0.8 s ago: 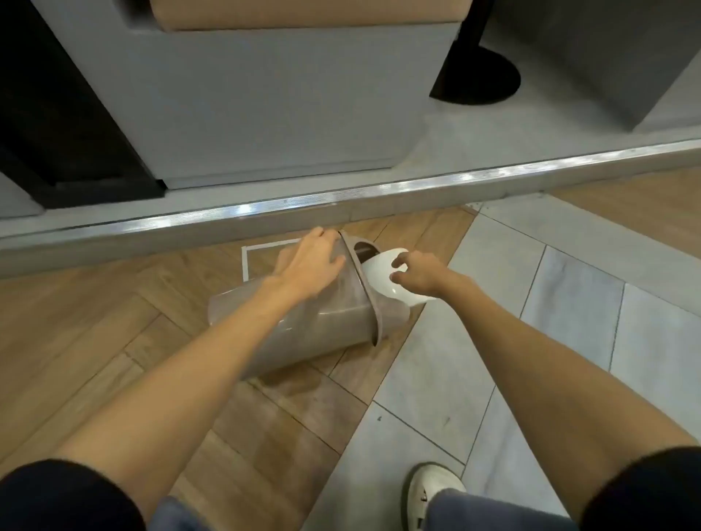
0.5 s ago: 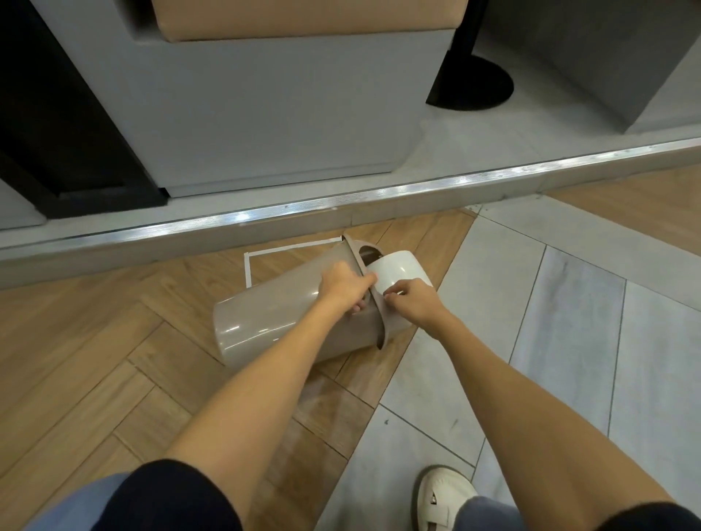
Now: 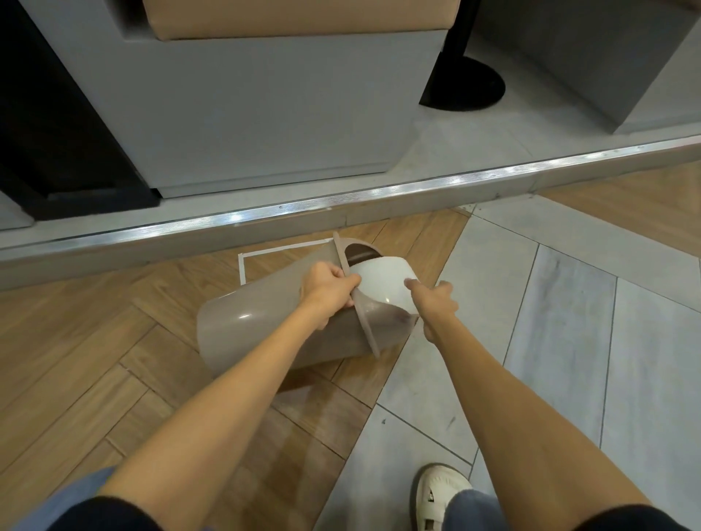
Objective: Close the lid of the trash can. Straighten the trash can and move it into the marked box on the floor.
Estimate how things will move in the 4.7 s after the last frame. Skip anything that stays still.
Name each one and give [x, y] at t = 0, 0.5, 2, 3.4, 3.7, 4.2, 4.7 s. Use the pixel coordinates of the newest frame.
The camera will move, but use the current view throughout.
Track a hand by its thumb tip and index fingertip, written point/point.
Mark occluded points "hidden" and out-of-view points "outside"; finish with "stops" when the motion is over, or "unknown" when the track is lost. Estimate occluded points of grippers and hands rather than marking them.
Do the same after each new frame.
beige trash can with white swing lid: [312, 309] [317, 292] [294, 293] [285, 274] [282, 240] [282, 221] [281, 219]
left hand: [353, 279]/[350, 286] [303, 264]/[295, 272] [219, 237]/[237, 246] [224, 280]/[236, 267] [224, 245]/[238, 235] [228, 218]/[243, 217] [228, 224]/[243, 229]
right hand: [409, 279]/[440, 287] [396, 245]/[397, 267] [374, 244]/[364, 254] [341, 221]/[336, 223] [331, 187]/[331, 194] [324, 163]/[324, 175] [324, 165]/[327, 175]

